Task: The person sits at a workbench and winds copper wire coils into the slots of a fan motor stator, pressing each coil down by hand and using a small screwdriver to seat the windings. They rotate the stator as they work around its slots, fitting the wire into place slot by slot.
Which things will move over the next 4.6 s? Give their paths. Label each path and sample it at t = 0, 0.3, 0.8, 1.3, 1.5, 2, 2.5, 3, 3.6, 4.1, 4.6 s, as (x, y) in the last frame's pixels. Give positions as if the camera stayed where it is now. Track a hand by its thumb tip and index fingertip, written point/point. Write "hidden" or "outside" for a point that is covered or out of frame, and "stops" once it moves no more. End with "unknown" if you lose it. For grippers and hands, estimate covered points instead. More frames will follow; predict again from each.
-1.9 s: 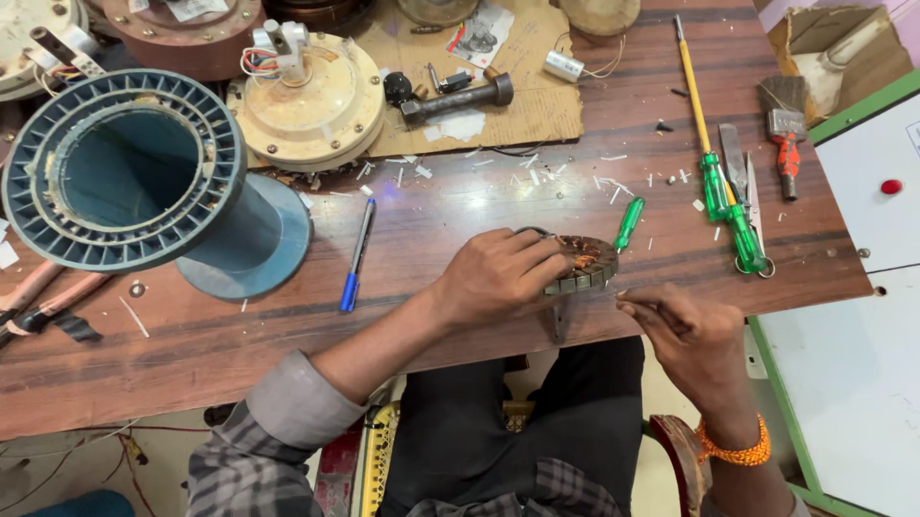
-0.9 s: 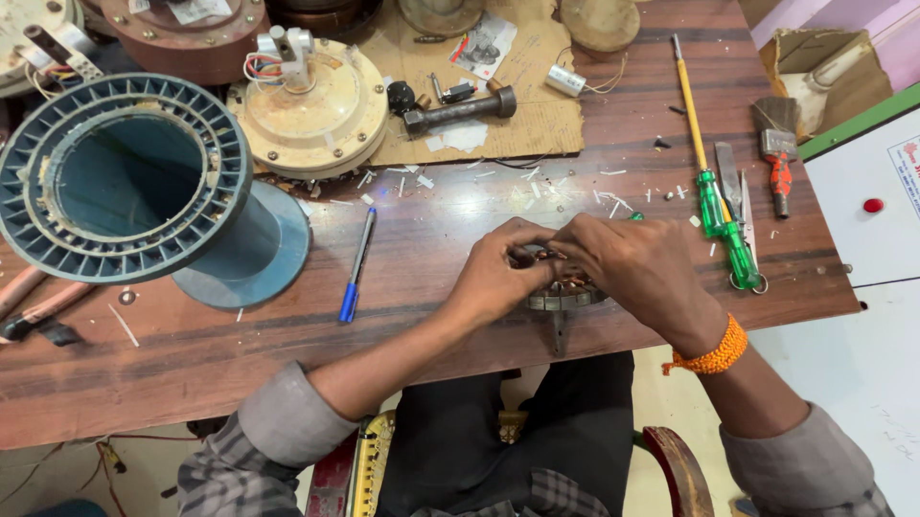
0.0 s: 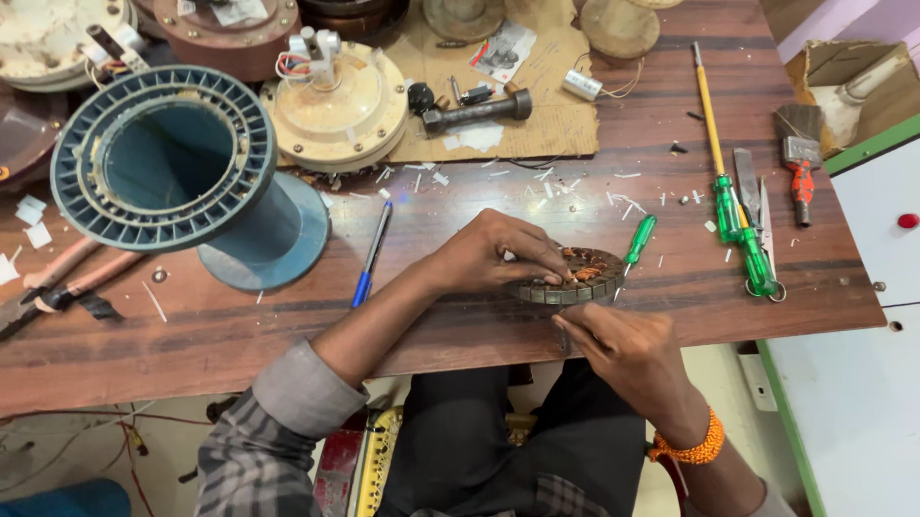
thin copper wire strand: (556, 314) (563, 320) (603, 342) (593, 267) (580, 227) (563, 207) (584, 297) (589, 326) (608, 277) (565, 217) (586, 232)
left hand: (551, 284)/(567, 271) (546, 282)/(568, 270) (558, 314)/(576, 268) (556, 303)/(568, 280) (550, 299)/(572, 281) (565, 235)/(537, 189) (564, 274)/(583, 261) (567, 318)/(574, 264) (560, 288)/(574, 268) (569, 278)/(553, 251) (582, 271)/(589, 255)
right hand: (560, 324)/(572, 321) (568, 328)/(575, 326) (611, 347)/(609, 336) (604, 267)/(598, 257) (593, 227)/(591, 221) (567, 207)/(583, 198) (595, 300)/(607, 288) (591, 334)/(598, 328) (615, 276)/(624, 272) (569, 217)/(574, 206) (589, 231)/(598, 223)

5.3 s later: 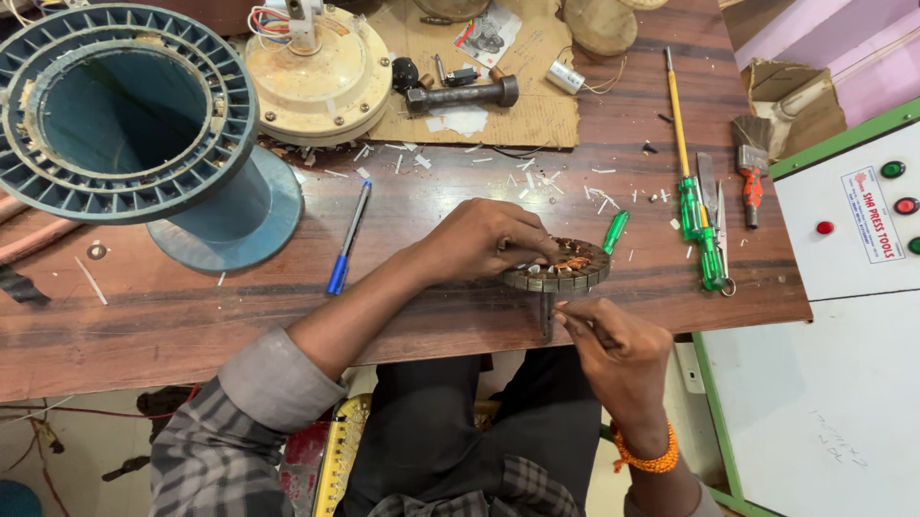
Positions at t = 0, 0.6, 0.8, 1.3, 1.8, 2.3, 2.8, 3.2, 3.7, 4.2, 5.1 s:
thin copper wire strand: (556, 306) (549, 338) (564, 343) (591, 289) (549, 210) (540, 214) (531, 313) (574, 316) (570, 248) (542, 203) (553, 312)
left hand: (536, 267)/(554, 257) (549, 305)/(549, 259) (539, 306)/(565, 260) (527, 295)/(557, 257) (532, 299)/(551, 261) (548, 256)/(550, 244) (534, 264)/(552, 253) (533, 298)/(560, 253) (530, 285)/(532, 255) (525, 235)/(522, 230) (540, 265)/(557, 254)
right hand: (566, 314)/(571, 305) (556, 344)/(560, 341) (570, 347)/(572, 344) (598, 292)/(608, 291) (553, 208)/(563, 202) (542, 213)/(556, 208) (537, 318)/(545, 314) (582, 319)/(588, 322) (576, 246)/(587, 246) (542, 205)/(562, 203) (558, 317)/(569, 313)

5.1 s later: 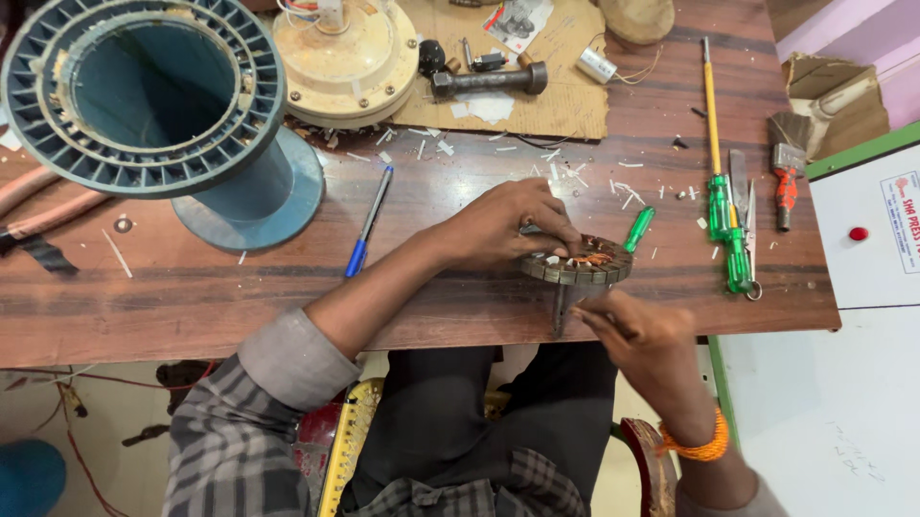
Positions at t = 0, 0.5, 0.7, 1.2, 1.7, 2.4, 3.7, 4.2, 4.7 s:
fan motor stator with copper coils: (575, 260) (570, 257) (569, 257) (558, 258) stops
thin copper wire strand: (572, 307) (559, 315) (553, 310) (550, 297) (519, 300) (551, 308) (572, 239) (596, 265) (589, 200)
left hand: (561, 258)/(579, 249) (549, 253)/(574, 244) (547, 254)/(570, 245) (534, 252)/(558, 244) (528, 251)/(551, 244) (540, 271)/(565, 236) (527, 265)/(547, 244) (539, 277)/(550, 244) (542, 275)/(551, 246)
right hand: (576, 312)/(588, 309) (562, 318)/(572, 315) (569, 322)/(556, 309) (559, 296)/(569, 306) (523, 302)/(523, 305) (552, 315)/(549, 309) (582, 237)/(587, 231) (604, 270)/(606, 256) (591, 203)/(600, 199)

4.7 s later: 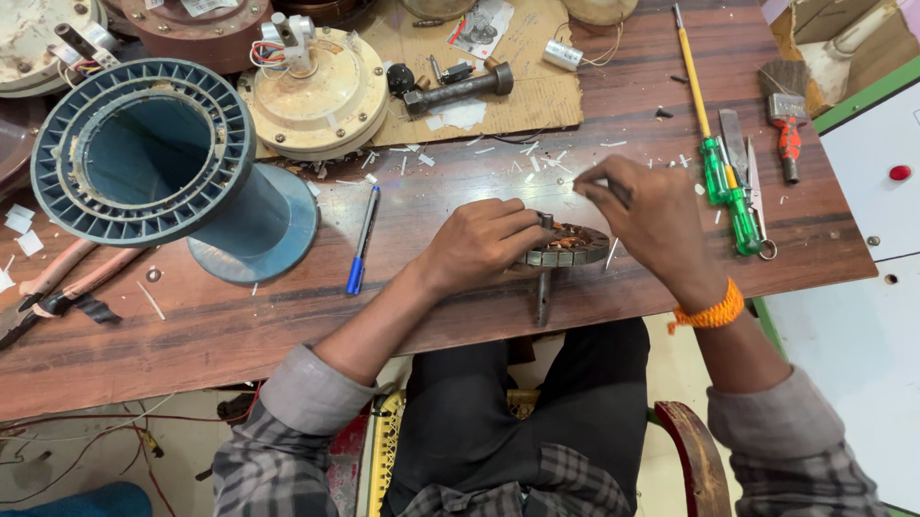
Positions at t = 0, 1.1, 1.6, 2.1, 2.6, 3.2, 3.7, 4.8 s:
thin copper wire strand: (575, 185) (560, 283) (613, 288) (592, 254) (567, 195) (554, 199) (563, 278) (608, 298)
left hand: (541, 267)/(543, 237) (550, 242)/(569, 227) (554, 276)/(572, 233) (547, 258)/(545, 236) (550, 265)/(546, 239) (571, 232)/(568, 210) (544, 244)/(570, 232) (545, 273)/(561, 238)
right hand: (578, 188)/(587, 182) (565, 292)/(588, 281) (621, 292)/(625, 281) (601, 255)/(611, 246) (569, 196)/(574, 186) (557, 200)/(572, 192) (569, 283)/(579, 275) (622, 303)/(616, 296)

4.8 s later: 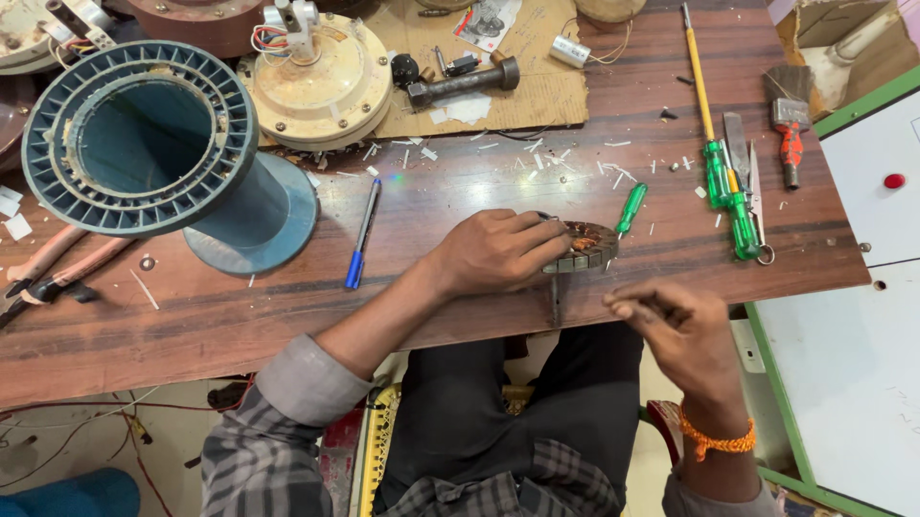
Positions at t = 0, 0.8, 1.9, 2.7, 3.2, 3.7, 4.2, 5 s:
thin copper wire strand: (607, 300) (605, 277) (590, 243) (587, 235) (560, 196) (581, 217) (552, 297) (595, 244)
left hand: (544, 272)/(562, 238) (549, 277)/(553, 241) (551, 277)/(554, 242) (566, 279)/(548, 245) (560, 265)/(541, 242) (571, 242)/(580, 231) (548, 263)/(567, 237) (550, 270)/(556, 244)
right hand: (620, 305)/(615, 298) (610, 276)/(619, 278) (599, 245)/(601, 234) (597, 238)/(604, 227) (563, 195)/(573, 184) (586, 217)/(589, 204) (560, 301)/(568, 296) (598, 241)/(607, 238)

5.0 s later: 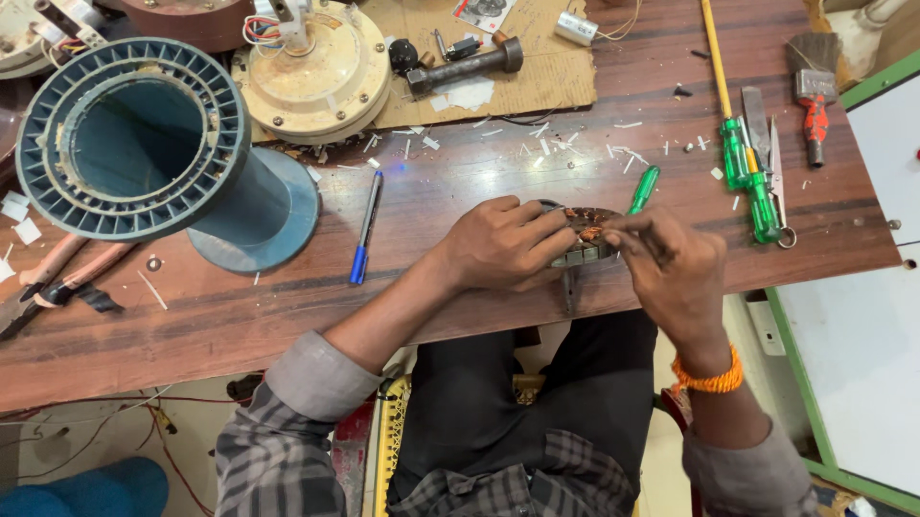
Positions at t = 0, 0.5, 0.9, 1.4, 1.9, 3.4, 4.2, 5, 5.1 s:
thin copper wire strand: (604, 233) (567, 196) (571, 198) (585, 283) (600, 290) (563, 194) (587, 303) (606, 197) (585, 193)
left hand: (558, 260)/(563, 233) (555, 254)/(545, 220) (589, 229)/(588, 206) (566, 242)/(588, 225) (563, 267)/(584, 226) (584, 230)/(592, 208) (579, 284)/(577, 231) (563, 255)/(578, 231) (558, 259)/(575, 233)
right hand: (607, 229)/(616, 226) (571, 203)/(588, 194) (572, 200)/(594, 189) (591, 287)/(607, 283) (608, 294)/(611, 288) (569, 200)/(589, 187) (590, 302)/(599, 296) (609, 195)/(614, 187) (590, 193)/(595, 182)

